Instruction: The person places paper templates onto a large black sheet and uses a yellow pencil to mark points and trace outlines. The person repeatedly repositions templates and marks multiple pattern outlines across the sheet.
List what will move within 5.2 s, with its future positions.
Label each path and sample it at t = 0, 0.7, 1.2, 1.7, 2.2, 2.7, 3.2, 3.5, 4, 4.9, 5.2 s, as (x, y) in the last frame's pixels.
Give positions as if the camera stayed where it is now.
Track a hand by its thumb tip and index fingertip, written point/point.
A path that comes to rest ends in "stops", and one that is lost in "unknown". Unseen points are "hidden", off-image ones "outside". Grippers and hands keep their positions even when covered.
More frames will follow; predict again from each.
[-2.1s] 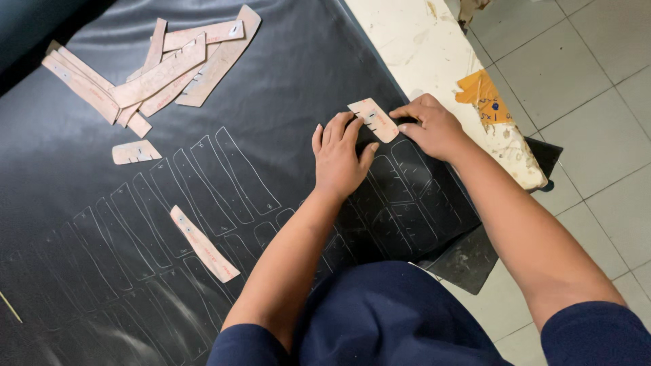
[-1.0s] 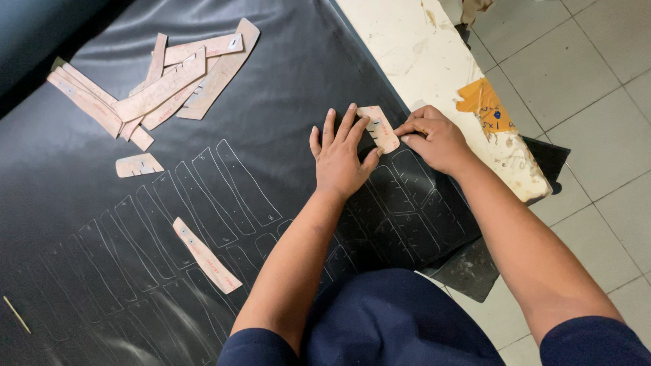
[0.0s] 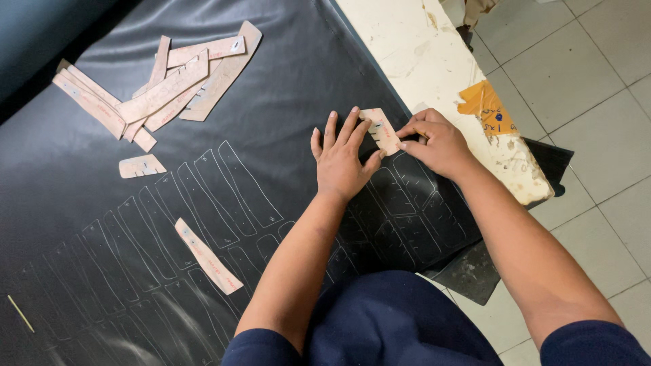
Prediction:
thin yellow pencil: (421, 137) (412, 112) (420, 98) (421, 87) (385, 98) (395, 100) (414, 133) (419, 143) (399, 145) (389, 122) (386, 124)
left hand: (380, 157)/(367, 122) (382, 155)/(374, 125) (383, 154)/(374, 124) (384, 153)/(373, 124) (384, 154)/(375, 125) (385, 154)/(375, 125) (384, 154)/(377, 129) (383, 152)/(375, 134) (371, 147)/(376, 134) (406, 156)/(390, 134) (405, 162)/(392, 144)
right hand: (400, 147)/(399, 136) (409, 91)/(403, 101) (414, 82)/(406, 100) (412, 84)/(407, 90) (379, 97)/(376, 98) (387, 101)/(387, 100) (408, 133)/(409, 130) (411, 144)/(411, 142) (390, 147)/(391, 144) (388, 125)/(388, 123) (377, 131)/(381, 129)

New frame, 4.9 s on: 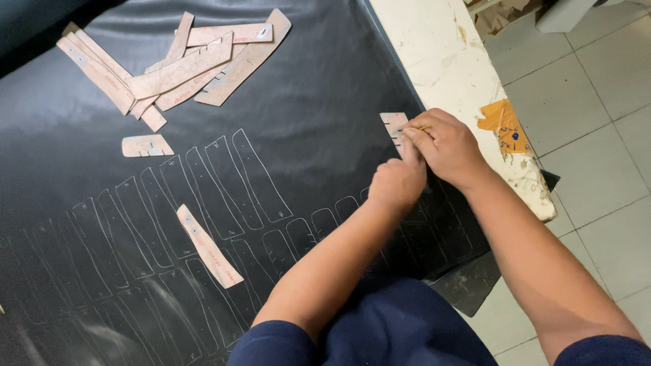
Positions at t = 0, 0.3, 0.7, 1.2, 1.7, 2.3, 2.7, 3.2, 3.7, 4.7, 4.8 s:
small notched pink paper template: (399, 134) (398, 135) (397, 135) (397, 133) (401, 134) (398, 133) (400, 134) (381, 139) (380, 145) stops
thin yellow pencil: (412, 129) (407, 131) (405, 126) (402, 114) (409, 104) (413, 127) (431, 130) (408, 146) (406, 151) (407, 157) (406, 157)
left hand: (418, 165)/(403, 141) (415, 171)/(404, 151) (414, 168)/(402, 140) (415, 166)/(411, 145) (400, 166)/(407, 149) (395, 165)/(406, 148) (385, 170)/(400, 141) (370, 170)/(358, 138) (379, 175)/(369, 149) stops
right hand: (411, 132)/(411, 130) (397, 137)/(401, 135) (396, 129)/(399, 129) (391, 116)/(392, 116) (403, 106)/(402, 104) (410, 128)/(410, 127) (421, 135)/(417, 129) (401, 153)/(396, 137) (401, 161)/(390, 144) (401, 163)/(390, 149) (401, 164)/(389, 150)

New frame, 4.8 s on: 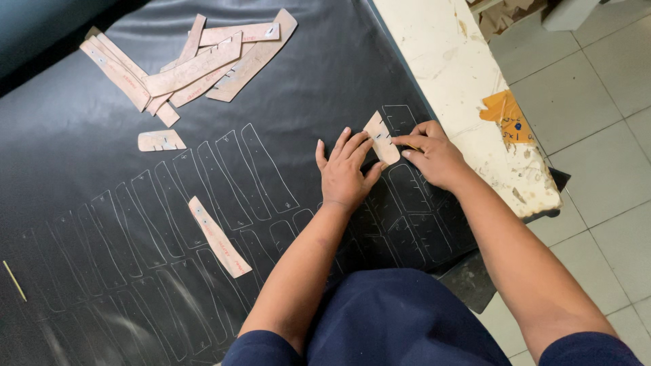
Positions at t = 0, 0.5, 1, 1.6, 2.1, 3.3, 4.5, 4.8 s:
thin yellow pencil: (411, 148) (412, 151) (412, 150) (383, 115) (380, 106) (397, 130) (412, 152) (406, 163)
left hand: (383, 165)/(372, 141) (384, 167)/(376, 147) (384, 166)/(377, 145) (387, 157)/(374, 137) (382, 166)/(380, 157) (380, 159)/(379, 153) (375, 158)/(383, 145) (373, 158)/(380, 152)
right hand: (405, 155)/(394, 142) (406, 157)/(394, 143) (406, 158)/(395, 143) (381, 112)/(382, 112) (375, 105)/(379, 107) (396, 128)/(396, 125) (409, 153)/(408, 150) (398, 164)/(401, 161)

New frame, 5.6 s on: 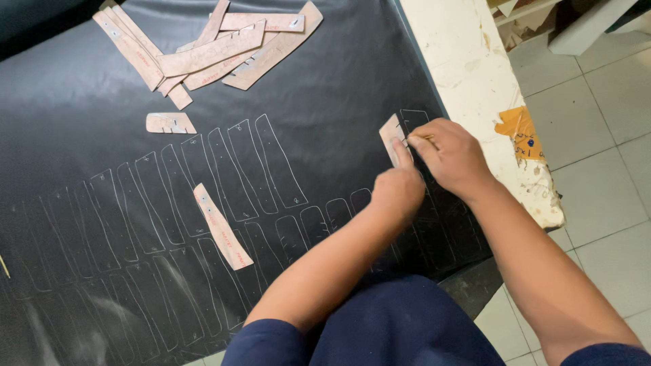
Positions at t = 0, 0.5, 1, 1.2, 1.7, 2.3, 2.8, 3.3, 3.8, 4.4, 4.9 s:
small notched pink paper template: (395, 140) (393, 141) (397, 142) (397, 142) (395, 141) (393, 144) (368, 156) (366, 155) stops
thin yellow pencil: (420, 139) (397, 130) (415, 123) (414, 132) (404, 120) (419, 136) (401, 165) (396, 167) (398, 168) (398, 170) (398, 143)
left hand: (411, 174)/(395, 150) (408, 186)/(404, 178) (393, 164)/(395, 156) (395, 164)/(391, 156) (391, 167)/(392, 154) (387, 167)/(383, 154) (366, 173)/(355, 149) (363, 171)/(354, 147) (363, 172)/(355, 148) (369, 174)/(362, 149) (381, 180)/(376, 166)
right hand: (414, 141)/(415, 140) (389, 135)/(391, 135) (409, 123)/(411, 121) (411, 128)/(412, 126) (398, 118)/(399, 117) (402, 143)/(399, 142) (399, 171)/(384, 155) (393, 175)/(379, 156) (395, 177)/(381, 156) (394, 177)/(380, 158) (391, 149)/(386, 143)

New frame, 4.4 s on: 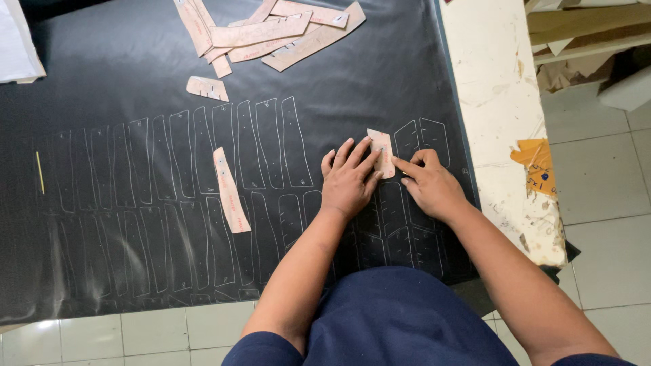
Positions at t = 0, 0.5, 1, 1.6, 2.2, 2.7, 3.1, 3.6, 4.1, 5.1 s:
thin yellow pencil: (409, 176) (413, 148) (377, 156) (381, 150) (381, 135) (380, 129) (377, 122) (403, 130) (408, 176) (402, 147)
left hand: (379, 173)/(378, 148) (390, 182)/(389, 169) (400, 194)/(385, 163) (398, 190)/(383, 158) (395, 186)/(392, 169) (393, 183)/(391, 169) (387, 179)/(393, 170) (374, 167)/(381, 164) (374, 171)/(381, 173) (377, 171)/(378, 171)
right hand: (404, 182)/(394, 161) (405, 152)/(402, 147) (370, 157)/(374, 153) (377, 151)/(379, 151) (374, 136)/(377, 135) (373, 131)/(377, 130) (371, 122)/(375, 122) (398, 129)/(401, 128) (403, 181)/(406, 176) (396, 147)/(397, 145)

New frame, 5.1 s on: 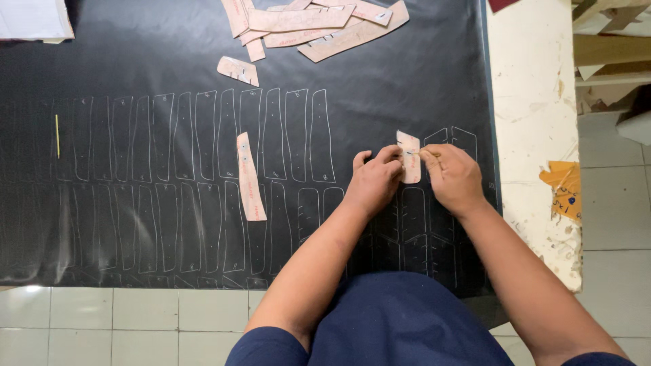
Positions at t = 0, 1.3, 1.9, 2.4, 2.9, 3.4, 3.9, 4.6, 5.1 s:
small notched pink paper template: (409, 158) (384, 158) (383, 157) (384, 157) (384, 158) (383, 158) stops
thin yellow pencil: (429, 154) (408, 173) (407, 174) (407, 174) hidden hidden hidden (376, 155) (379, 130)
left hand: (398, 174)/(399, 175) (377, 180)/(373, 155) (375, 179)/(372, 155) (367, 178)/(372, 155) (335, 151)/(341, 140) (378, 183)/(377, 163) (378, 184)/(379, 164) (399, 191)/(384, 169) (392, 186)/(391, 173)
right hand: (423, 152)/(424, 151) (404, 182)/(398, 160) (402, 185)/(395, 160) (402, 184)/(395, 160) (395, 180)/(395, 161) (394, 180)/(395, 161) (397, 183)/(397, 162) (370, 161)/(372, 161) (373, 131)/(376, 131)

